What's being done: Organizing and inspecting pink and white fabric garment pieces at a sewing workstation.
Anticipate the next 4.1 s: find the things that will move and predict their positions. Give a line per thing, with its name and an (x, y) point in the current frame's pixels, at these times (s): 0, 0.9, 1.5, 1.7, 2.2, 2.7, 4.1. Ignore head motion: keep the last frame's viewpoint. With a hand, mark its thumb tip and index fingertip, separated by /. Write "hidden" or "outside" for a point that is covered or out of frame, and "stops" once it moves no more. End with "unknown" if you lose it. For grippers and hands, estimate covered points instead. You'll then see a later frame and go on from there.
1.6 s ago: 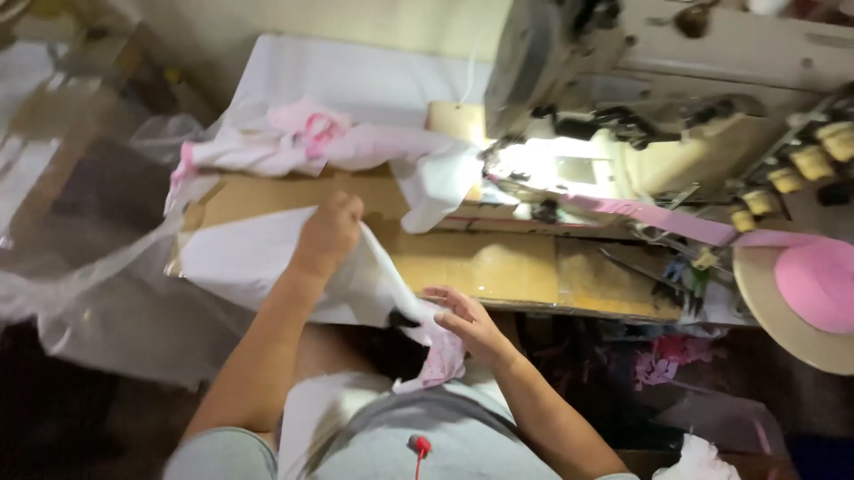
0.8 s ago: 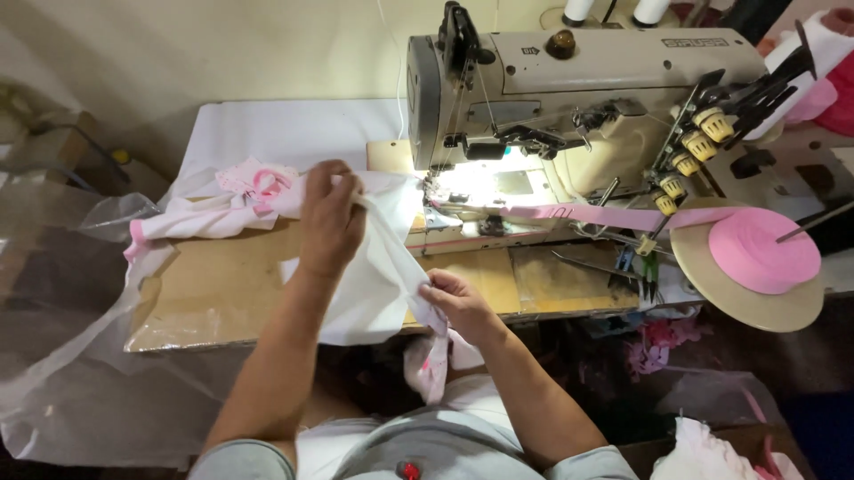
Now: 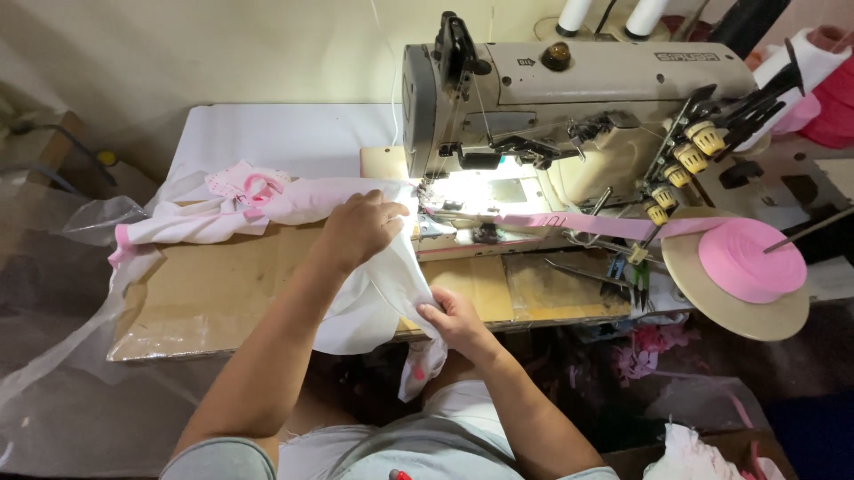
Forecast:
white and pink dotted garment with cat print and pink trim: (380, 287) (392, 281) (381, 278) (379, 278) (378, 279) (384, 258) (396, 248)
left hand: (392, 221)/(404, 214) (397, 234)/(409, 229) (413, 257)/(422, 228) (424, 257)/(424, 229) (428, 247)/(425, 214) (349, 278)/(349, 260) (385, 229)/(385, 227)
right hand: (417, 306)/(418, 307) (443, 282)/(442, 291) (444, 277)/(441, 259) (436, 294)/(431, 294) (450, 284)/(451, 295) (440, 284)/(441, 292) (432, 254)/(420, 220)

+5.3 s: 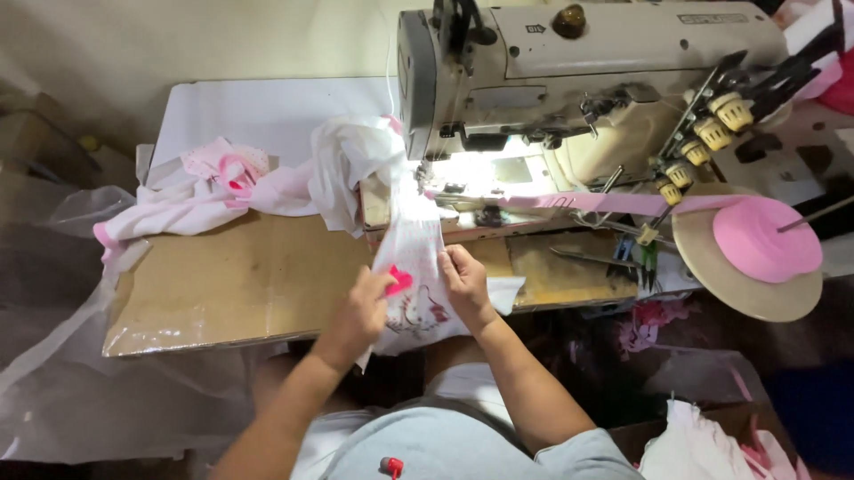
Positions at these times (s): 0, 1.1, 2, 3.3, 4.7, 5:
white and pink dotted garment with cat print and pink trim: (400, 233) (361, 165) (403, 275) (358, 237) (391, 252) (392, 250)
left hand: (380, 305)/(399, 286) (389, 158)/(398, 141) (388, 257)/(400, 220) (413, 225)/(425, 210) (419, 313)/(425, 308) (416, 251)/(417, 209)
right hand: (444, 252)/(437, 261) (432, 222)/(427, 212) (440, 315)/(431, 316) (398, 265)/(399, 260) (455, 280)/(448, 276) (458, 284)/(447, 272)

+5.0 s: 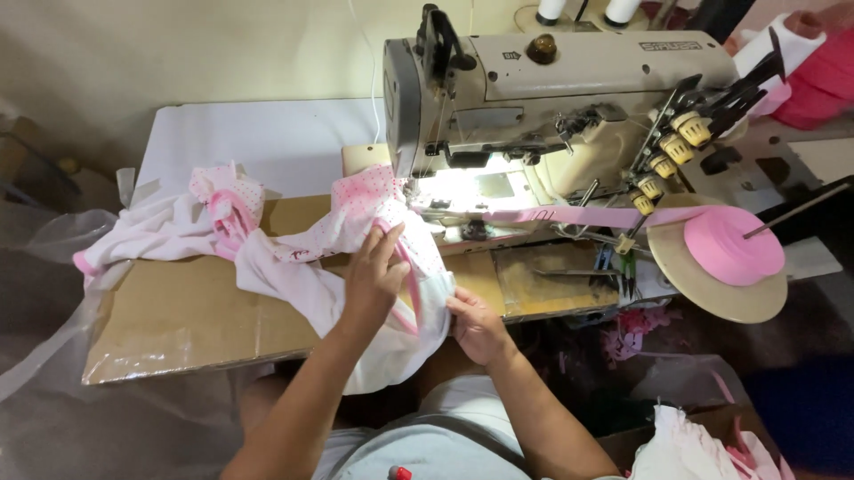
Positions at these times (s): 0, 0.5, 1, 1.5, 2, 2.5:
white and pink dotted garment with cat print and pink trim: (380, 267) (379, 256) (384, 267) (381, 249) (341, 223) (337, 210)
crumpled white garment with pink binding: (187, 220) (187, 220) (187, 220) (187, 220) (187, 220) (173, 233)
left hand: (404, 267)/(404, 226) (376, 237)/(359, 197) (380, 337)/(378, 307) (375, 310)/(387, 287) (359, 198)/(365, 179) (254, 255)/(261, 247)
right hand: (446, 298)/(435, 287) (428, 294)/(425, 298) (424, 300)/(433, 291) (436, 287)/(433, 270) (424, 235)/(416, 224) (442, 291)/(434, 286)

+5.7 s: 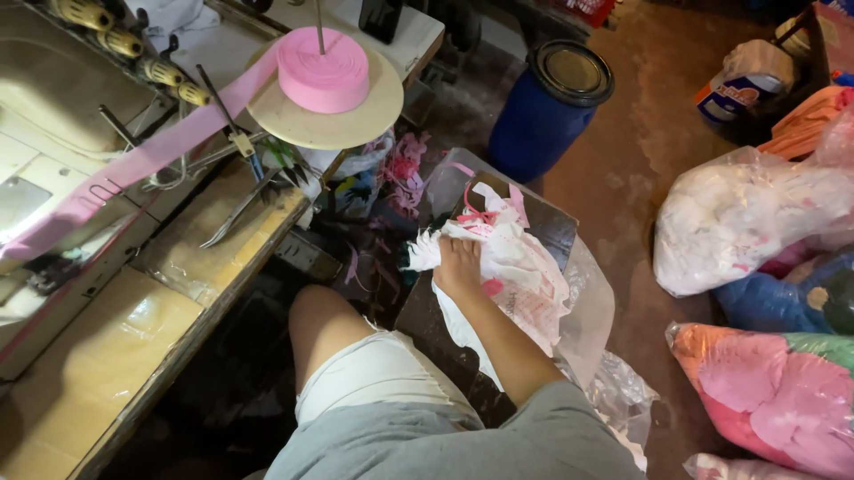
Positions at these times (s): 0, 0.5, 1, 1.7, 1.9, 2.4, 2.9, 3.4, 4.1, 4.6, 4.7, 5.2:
bundle of white and pink dotted garment pieces: (496, 273) (495, 297) (539, 291) (417, 274) (358, 291) outside outside outside outside outside outside outside
right hand: (440, 264)/(441, 238) (465, 281)/(463, 240) (597, 271)/(591, 239) (468, 174)/(444, 155) (374, 218)/(340, 204) outside outside outside (54, 471)/(24, 473) (71, 458)/(36, 466) (77, 450)/(41, 460) (79, 444)/(49, 452)

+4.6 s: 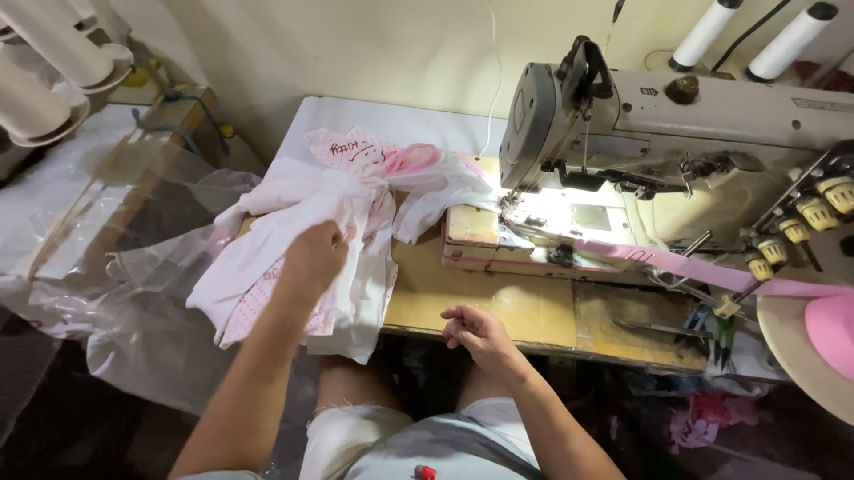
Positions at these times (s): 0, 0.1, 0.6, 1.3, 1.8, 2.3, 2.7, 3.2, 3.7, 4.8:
white garment piece with dotted panel and bright pink bow: (307, 240) (308, 239) (315, 219) (324, 204) (319, 254) (438, 305) (441, 290) (443, 276) (435, 266) (469, 234)
left hand: (342, 240)/(338, 237) (343, 246)/(335, 232) (314, 188)/(327, 173) (337, 150)/(361, 102) (282, 159)/(328, 123) (460, 220)/(477, 179) (452, 214)/(457, 209) (486, 233)/(497, 225) (504, 234)/(509, 210) (433, 263)/(424, 227)
right hand: (454, 328)/(444, 313) (458, 329)/(447, 313) (460, 326)/(450, 313) (431, 270)/(429, 252) (369, 255)/(369, 243) (482, 299)/(481, 285) (487, 291)/(487, 290) (519, 298)/(520, 305) (525, 303)/(525, 313) (503, 278)/(499, 281)

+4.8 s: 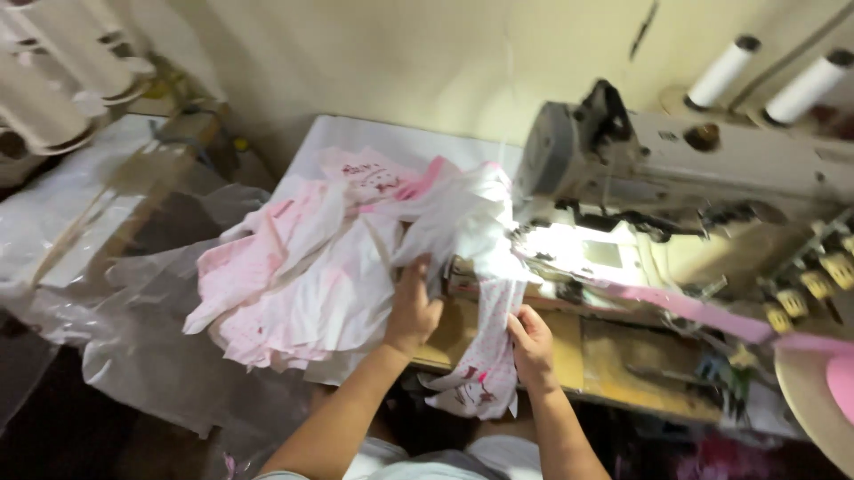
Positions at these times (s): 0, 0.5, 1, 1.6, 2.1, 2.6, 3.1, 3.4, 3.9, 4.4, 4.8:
white garment piece with dotted panel and bright pink bow: (474, 267) (478, 264) (479, 262) (479, 262) (478, 263) (479, 255) (475, 276) (487, 286) stops
left hand: (435, 294)/(429, 258) (434, 301)/(433, 259) (433, 302)/(433, 260) (434, 303)/(433, 260) (437, 303)/(433, 259) (435, 302)/(432, 257) (452, 350)/(466, 328) (461, 378)/(478, 384) (445, 370)/(455, 372) (444, 367)/(455, 365) (436, 369)/(447, 369)
right hand: (506, 313)/(503, 316) (508, 316)/(505, 326) (509, 317)/(504, 323) (508, 318)/(504, 326) (509, 319)/(508, 333) (509, 319)/(506, 327) (503, 323)/(501, 322) (506, 351)/(522, 315) (557, 417)/(550, 411) (542, 346)/(542, 328) (514, 373)/(499, 351)

